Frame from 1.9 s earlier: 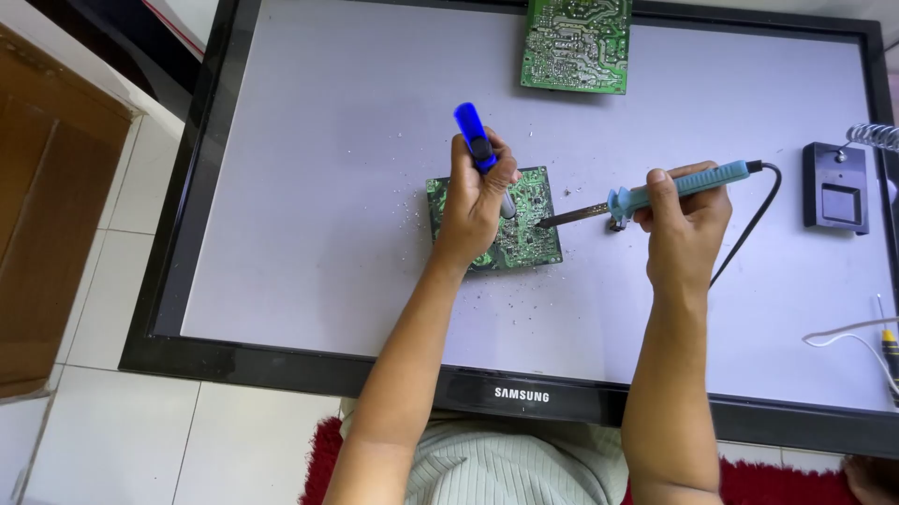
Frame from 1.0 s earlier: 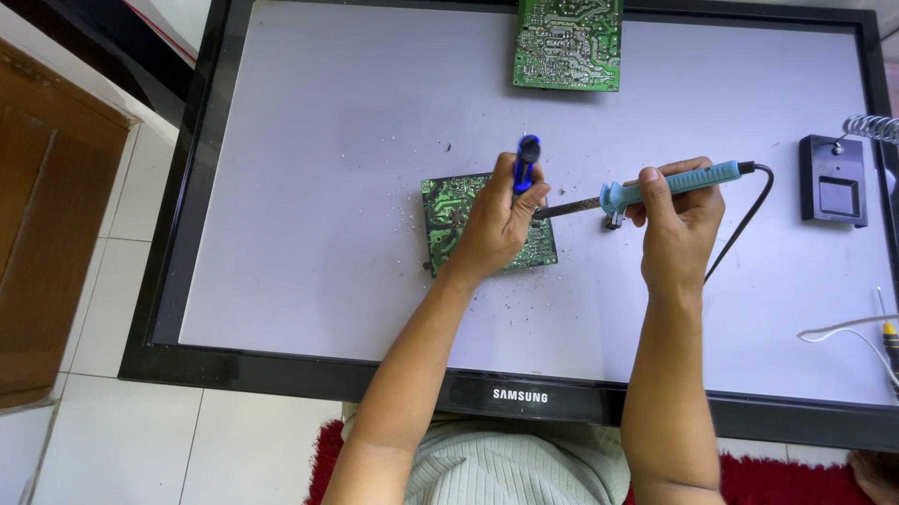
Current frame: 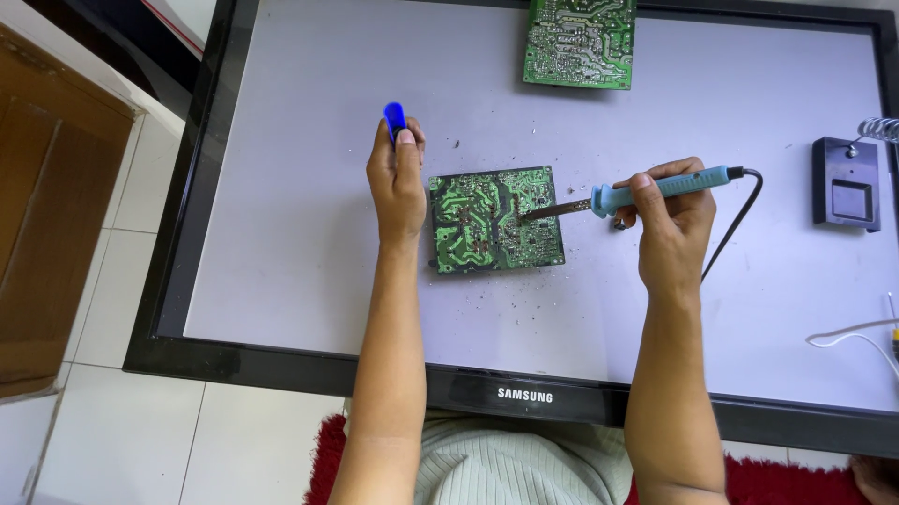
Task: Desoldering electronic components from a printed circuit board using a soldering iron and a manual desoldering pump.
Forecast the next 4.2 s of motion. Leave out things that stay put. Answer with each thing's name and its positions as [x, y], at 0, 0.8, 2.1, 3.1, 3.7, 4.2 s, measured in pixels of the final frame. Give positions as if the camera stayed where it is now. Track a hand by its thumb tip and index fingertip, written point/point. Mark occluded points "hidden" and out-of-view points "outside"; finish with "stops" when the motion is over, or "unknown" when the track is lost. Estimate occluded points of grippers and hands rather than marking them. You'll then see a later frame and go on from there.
light blue soldering iron: [624, 198] [614, 199] [579, 183] [618, 210] [628, 186] [617, 189]
blue desoldering pump: [400, 137] [432, 170] [457, 148] [500, 156] [397, 140] [395, 154]
left hand: [405, 131]/[422, 141] [449, 186]/[437, 180] [477, 136]/[469, 132] [524, 165]/[518, 157] [417, 132]/[420, 129] [381, 131]/[414, 158]
right hand: [638, 175]/[643, 182] [620, 181]/[630, 185] [563, 182]/[582, 173] [606, 203]/[618, 199] [635, 175]/[654, 171] [626, 176]/[645, 174]

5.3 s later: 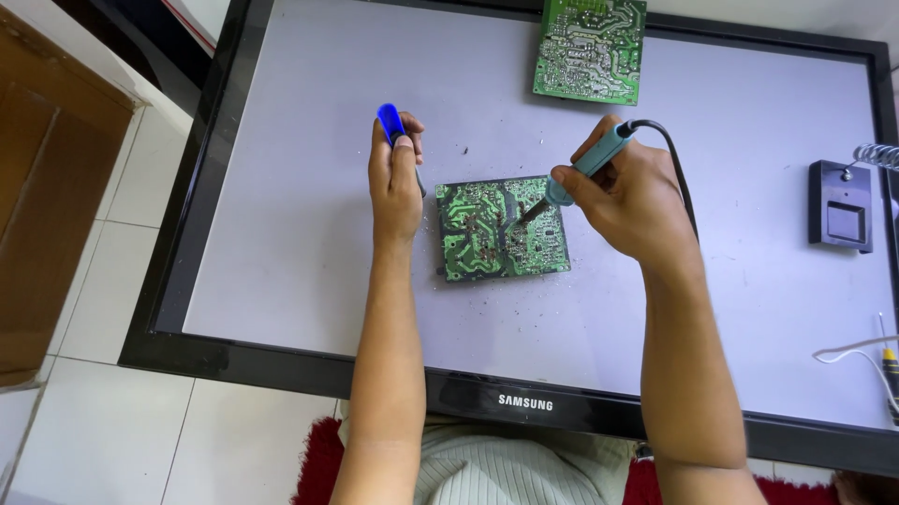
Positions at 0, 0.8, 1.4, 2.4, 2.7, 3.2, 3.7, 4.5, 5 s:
light blue soldering iron: [577, 174] [572, 184] [626, 196] [651, 197] [651, 196] [627, 198] [599, 194] [594, 175] [629, 208]
blue desoldering pump: [400, 142] [451, 147] [493, 156] [511, 163] [409, 141] [420, 148] [424, 141] [473, 151] [498, 157]
left hand: [402, 138]/[417, 135] [471, 139]/[470, 133] [516, 162]/[510, 154] [536, 170]/[533, 163] [432, 137]/[429, 133] [417, 135]/[440, 163] [430, 139]/[444, 144] [497, 150]/[487, 140] [524, 163]/[518, 153]
right hand: [562, 174]/[578, 164] [558, 188]/[569, 175] [630, 172]/[644, 185] [663, 180]/[680, 180] [678, 170]/[686, 176] [644, 176]/[656, 179] [585, 186]/[598, 181] [576, 163]/[606, 169] [639, 207]/[648, 198]

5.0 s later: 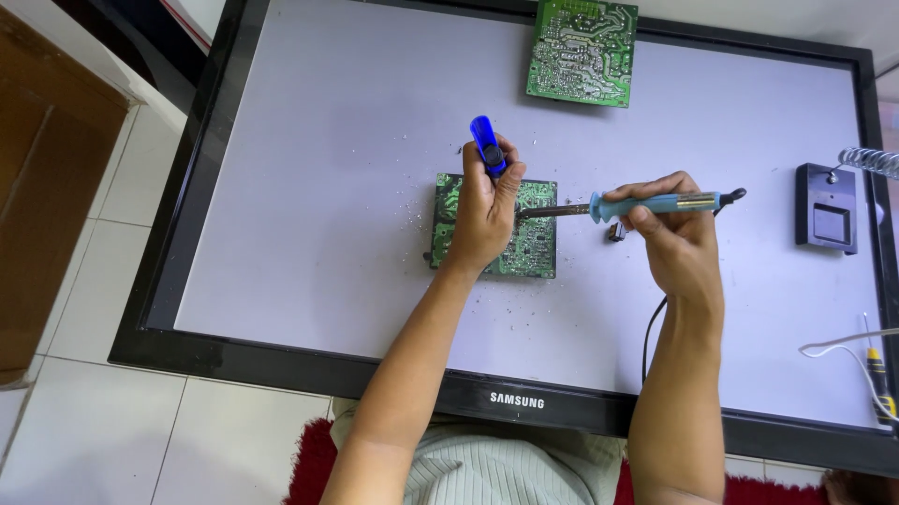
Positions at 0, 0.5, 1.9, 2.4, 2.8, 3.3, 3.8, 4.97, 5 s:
light blue soldering iron: [621, 208] [637, 211] [599, 203] [579, 182] [573, 199] [593, 197] [617, 203] [625, 208] [624, 208]
blue desoldering pump: [492, 156] [506, 162] [406, 139] [398, 140] [418, 141] [466, 149] [496, 157] [402, 150] [403, 151]
left hand: [517, 163]/[511, 152] [529, 169]/[527, 159] [408, 132]/[428, 149] [408, 129]/[413, 126] [431, 132]/[427, 121] [489, 146]/[478, 136] [522, 166]/[514, 154] [399, 135]/[418, 143] [392, 135]/[418, 147]
right hand: [630, 207]/[639, 198] [646, 205]/[655, 198] [589, 193]/[608, 191] [561, 173]/[590, 177] [553, 207]/[571, 196] [578, 193]/[603, 192] [614, 192]/[625, 194] [635, 192]/[642, 197] [633, 192]/[641, 197]

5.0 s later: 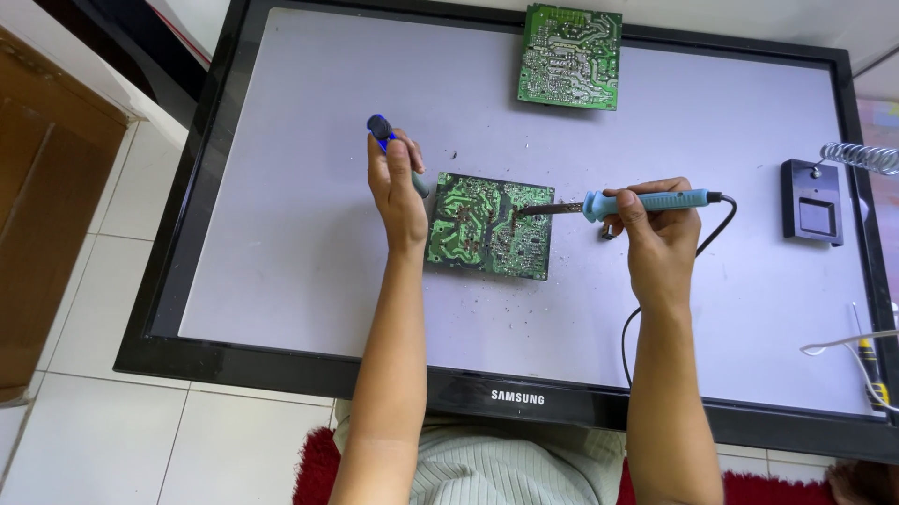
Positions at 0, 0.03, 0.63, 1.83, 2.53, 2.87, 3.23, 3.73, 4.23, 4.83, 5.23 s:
light blue soldering iron: [614, 205] [613, 205] [595, 177] [604, 171] [626, 192] [626, 192] [638, 195] [628, 198] [598, 183] [569, 166] [597, 170]
blue desoldering pump: [398, 154] [398, 156] [421, 143] [479, 149] [508, 162] [521, 169] [420, 143] [418, 159] [417, 140] [415, 139] [477, 145]
left hand: [394, 141]/[412, 148] [387, 141]/[412, 152] [428, 140]/[441, 148] [506, 155]/[497, 147] [533, 171]/[524, 162] [539, 178]/[536, 171] [444, 141]/[442, 137] [409, 138]/[438, 169] [423, 138]/[439, 144] [430, 129]/[420, 117] [499, 144]/[493, 135]
right hand: [623, 189]/[630, 194] [621, 189]/[628, 194] [591, 164]/[607, 166] [600, 156]/[610, 164] [625, 175]/[635, 180] [625, 178]/[637, 178] [651, 176]/[666, 178] [643, 182]/[657, 183] [593, 170]/[625, 174] [553, 169]/[572, 157] [594, 162]/[623, 168]

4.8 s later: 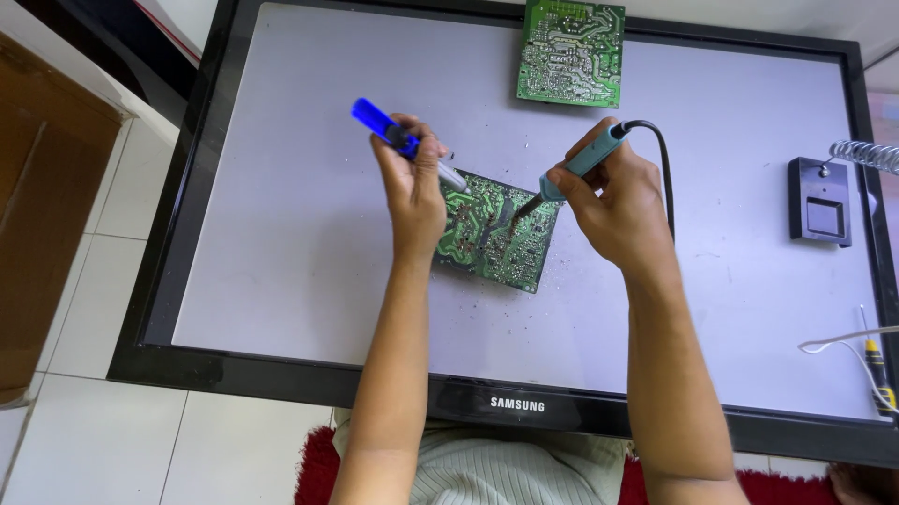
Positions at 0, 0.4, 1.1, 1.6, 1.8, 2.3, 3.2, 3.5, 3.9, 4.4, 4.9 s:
light blue soldering iron: [570, 173] [600, 176] [659, 205] [664, 190] [636, 199] [566, 213] [615, 193] [612, 194] [612, 193] [608, 186] [604, 189]
blue desoldering pump: [410, 146] [475, 151] [514, 163] [407, 139] [423, 173] [427, 184] [410, 206] [411, 200] [450, 173] [472, 169] [479, 169]
green and brown circuit board: [492, 229] [492, 229] [492, 229] [492, 229] [490, 227] [487, 228] [514, 211] [512, 207] [521, 199] stops
left hand: [426, 136]/[416, 124] [498, 150]/[491, 140] [534, 172]/[533, 166] [427, 140]/[421, 133] [437, 186]/[427, 183] [442, 201]/[438, 191] [444, 185]/[445, 201] [442, 168]/[446, 189] [500, 187]/[451, 142] [540, 220]/[453, 127] [531, 218]/[461, 126]
right hand: [554, 175]/[573, 163] [597, 167]/[627, 174] [665, 182]/[680, 196] [670, 206]/[673, 187] [625, 216]/[620, 208] [558, 259]/[552, 253] [582, 221]/[602, 204] [578, 219]/[598, 210] [579, 216]/[597, 209] [575, 216]/[590, 210] [573, 219]/[585, 216]

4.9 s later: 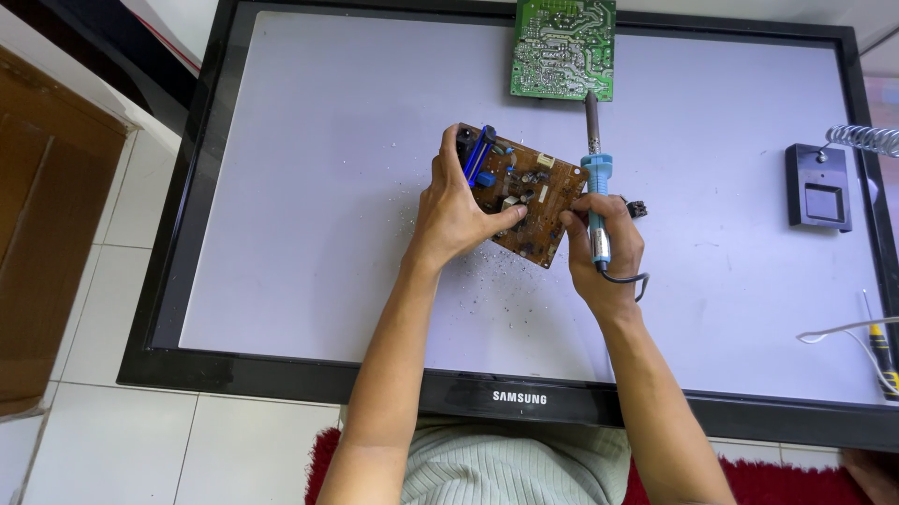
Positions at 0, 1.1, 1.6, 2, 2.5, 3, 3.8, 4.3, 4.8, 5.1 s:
light blue soldering iron: [597, 181] [600, 192] [577, 218] [594, 209] [642, 203] [612, 203] [608, 210] [574, 182] [554, 174] [570, 156]
blue desoldering pump: [473, 166] [436, 205] [441, 221] [427, 223] [401, 181] [423, 188] stops
green and brown circuit board: [514, 195] [514, 213] [499, 227] stops
left hand: [526, 213]/[454, 123] [480, 224]/[473, 218] [469, 240]/[471, 231] [461, 238]/[469, 227] [421, 186]/[413, 178] [440, 204]/[431, 185] [444, 208]/[442, 183] stops
right hand: [567, 212]/[579, 208] [585, 224]/[590, 217] [563, 249]/[559, 237] [574, 235]/[569, 218] [669, 182]/[653, 194] [632, 180]/[636, 191] [624, 189]/[628, 193] [561, 178]/[572, 172] [534, 164]/[548, 161] [565, 132]/[575, 151]

